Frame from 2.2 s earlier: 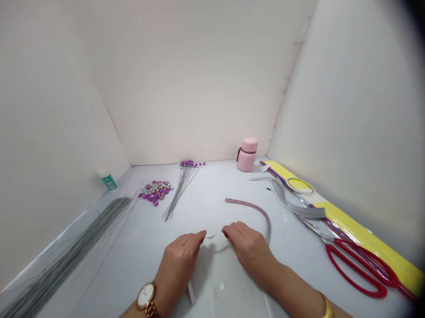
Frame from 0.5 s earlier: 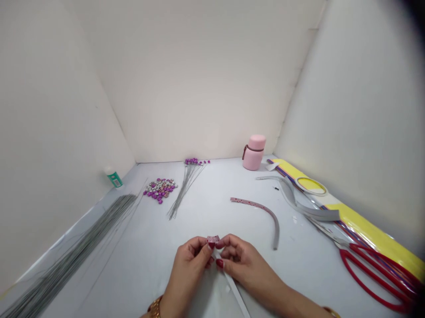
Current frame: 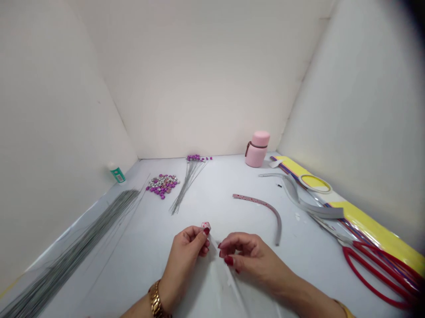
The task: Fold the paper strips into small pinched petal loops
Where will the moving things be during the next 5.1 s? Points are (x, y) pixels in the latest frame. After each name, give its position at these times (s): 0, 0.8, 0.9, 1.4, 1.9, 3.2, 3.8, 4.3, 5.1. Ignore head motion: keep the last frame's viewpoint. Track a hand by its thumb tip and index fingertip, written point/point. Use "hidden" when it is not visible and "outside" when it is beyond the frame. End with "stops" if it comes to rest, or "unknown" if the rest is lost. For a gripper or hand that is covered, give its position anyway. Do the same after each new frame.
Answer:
pink patterned paper strip: (212, 238) (220, 249) (219, 245) (213, 241) (223, 248) (220, 249) (220, 252) (223, 252) (225, 251)
left hand: (210, 226)/(210, 244) (216, 231)/(214, 250) (217, 234)/(214, 250) (209, 228)/(211, 243) (221, 245)/(223, 261) (211, 228)/(212, 241) (217, 238)/(218, 251) (219, 242)/(220, 253) (220, 247)/(224, 258)
right hand: (225, 259)/(218, 249) (226, 252)/(226, 255) (223, 254)/(227, 258) (220, 253)/(226, 259) (223, 246)/(224, 239) (229, 261)/(218, 269) (220, 255)/(225, 268) (222, 251)/(224, 256) (222, 247)/(227, 253)

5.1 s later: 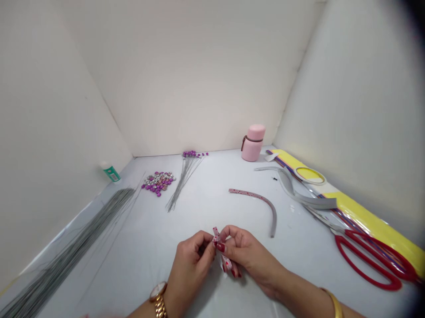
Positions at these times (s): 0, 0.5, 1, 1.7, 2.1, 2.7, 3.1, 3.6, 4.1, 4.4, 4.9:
pink patterned paper strip: (220, 245) (229, 253) (225, 245) (226, 237) (225, 233) (223, 232) (225, 233) (226, 236) (224, 230) stops
left hand: (215, 241)/(219, 251) (227, 259)/(225, 281) (224, 252)/(225, 265) (221, 248)/(226, 259) (220, 248)/(229, 254) (218, 252)/(227, 254) (226, 245)/(226, 252) (225, 250)/(227, 253) (222, 240)/(224, 241) (219, 242)/(222, 251) (221, 248)/(222, 255)
right hand: (217, 241)/(222, 247) (233, 218)/(231, 223) (220, 238)/(227, 253) (221, 234)/(229, 245) (221, 239)/(227, 250) (221, 231)/(226, 247) (223, 233)/(227, 247) (224, 237)/(230, 255) (224, 230)/(226, 245) (221, 233)/(225, 248) (222, 232)/(224, 245)

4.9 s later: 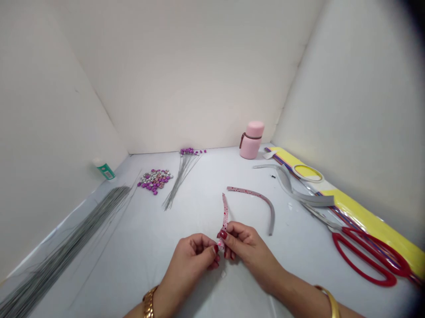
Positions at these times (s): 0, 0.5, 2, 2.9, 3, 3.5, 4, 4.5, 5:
pink patterned paper strip: (224, 231) (223, 232) (220, 231) (216, 232) (212, 231) (208, 231) (207, 231) (213, 232) (213, 238)
left hand: (219, 248)/(220, 255) (216, 248)/(221, 249) (222, 249)/(223, 255) (221, 243)/(222, 253) (220, 241)/(220, 251) (216, 237)/(217, 251) (211, 245)/(219, 240) (213, 236)/(216, 240) (214, 240)/(217, 241)
right hand: (220, 231)/(222, 245) (221, 235)/(223, 247) (221, 233)/(224, 247) (219, 234)/(221, 244) (218, 235)/(221, 245) (217, 239)/(219, 249) (221, 238)/(220, 248) (218, 243)/(214, 240) (217, 245)/(217, 250)

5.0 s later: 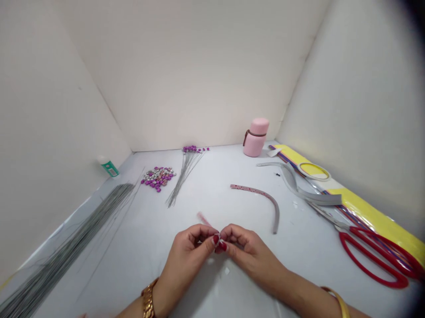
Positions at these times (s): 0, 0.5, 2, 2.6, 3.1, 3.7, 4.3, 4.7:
pink patterned paper strip: (216, 235) (225, 256) (225, 257) (225, 257) (225, 255) stops
left hand: (218, 237)/(221, 239) (216, 234)/(216, 235) (212, 244)/(224, 240) (219, 235)/(224, 238) (217, 234)/(219, 239) (216, 242)/(225, 236) (217, 235)/(219, 237) (212, 236)/(218, 237)
right hand: (220, 242)/(220, 248) (219, 243)/(220, 251) (220, 238)/(217, 245) (220, 237)/(218, 248) (218, 241)/(217, 252) (221, 231)/(216, 245) (220, 236)/(216, 249) (218, 240)/(218, 251)

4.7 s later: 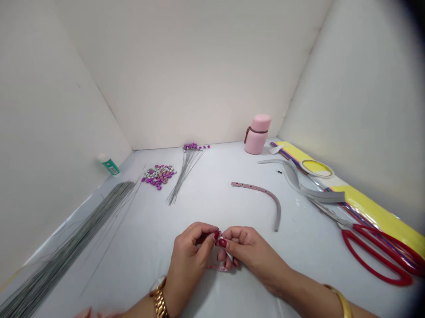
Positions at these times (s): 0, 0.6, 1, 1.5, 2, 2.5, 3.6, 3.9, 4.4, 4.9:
pink patterned paper strip: (225, 251) (227, 247) (223, 248) (226, 249) (227, 253) (229, 250) (225, 252) (225, 250) (224, 242) (226, 241)
right hand: (219, 238)/(219, 249) (222, 233)/(216, 240) (222, 234)/(219, 250) (223, 229)/(218, 242) (220, 235)/(219, 247) (223, 232)/(218, 238) (223, 230)/(222, 246) (222, 230)/(218, 240) (221, 235)/(218, 249) (222, 231)/(217, 241)

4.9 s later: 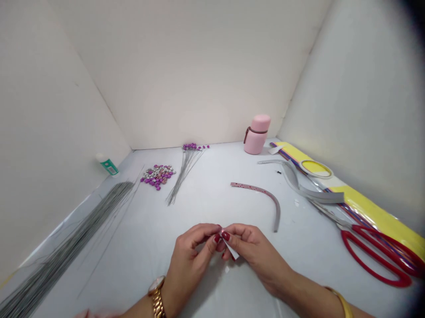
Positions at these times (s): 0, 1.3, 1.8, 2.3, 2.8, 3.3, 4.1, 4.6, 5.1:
pink patterned paper strip: (226, 241) (226, 248) (219, 238) (219, 235) (218, 236) (219, 239) (219, 240) (222, 235) (221, 236)
left hand: (219, 238)/(225, 231) (223, 235)/(224, 236) (217, 231)/(219, 229) (217, 229)/(221, 231) (216, 229)/(216, 229) (215, 230)/(215, 230) (219, 233)/(219, 237) (221, 237)/(222, 237) (222, 237)/(224, 237)
right hand: (222, 231)/(217, 242) (221, 235)/(223, 231) (218, 239)/(219, 249) (219, 239)/(219, 249) (219, 236)/(218, 247) (220, 236)/(218, 249) (220, 239)/(222, 248) (223, 230)/(222, 239) (222, 231)/(220, 239)

